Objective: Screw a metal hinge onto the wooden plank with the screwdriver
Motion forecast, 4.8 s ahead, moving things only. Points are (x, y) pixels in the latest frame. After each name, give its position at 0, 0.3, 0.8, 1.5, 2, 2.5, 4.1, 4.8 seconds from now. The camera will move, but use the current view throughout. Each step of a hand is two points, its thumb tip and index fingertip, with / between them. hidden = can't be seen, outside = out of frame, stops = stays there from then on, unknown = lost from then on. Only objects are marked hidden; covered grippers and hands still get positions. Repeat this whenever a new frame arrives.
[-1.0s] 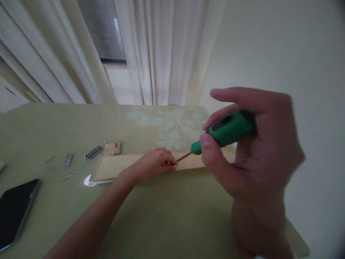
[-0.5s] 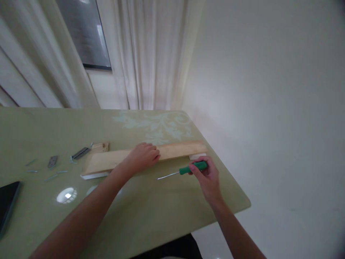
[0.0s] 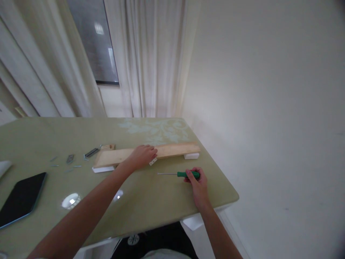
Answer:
small metal hinge: (153, 162) (153, 161) (154, 159) hidden hidden hidden (154, 154) hidden

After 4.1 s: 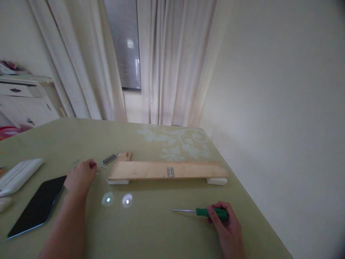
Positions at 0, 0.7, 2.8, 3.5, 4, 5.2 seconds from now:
green-handled screwdriver: (203, 212) (205, 211) (205, 207) (202, 219) (129, 144) (101, 157)
small metal hinge: (170, 172) hidden hidden (91, 156) stops
right hand: (209, 206)/(214, 208) (213, 205)/(217, 210) (209, 204)/(216, 209) (200, 220)/(208, 219) (212, 209)/(209, 210) (210, 204)/(206, 208)

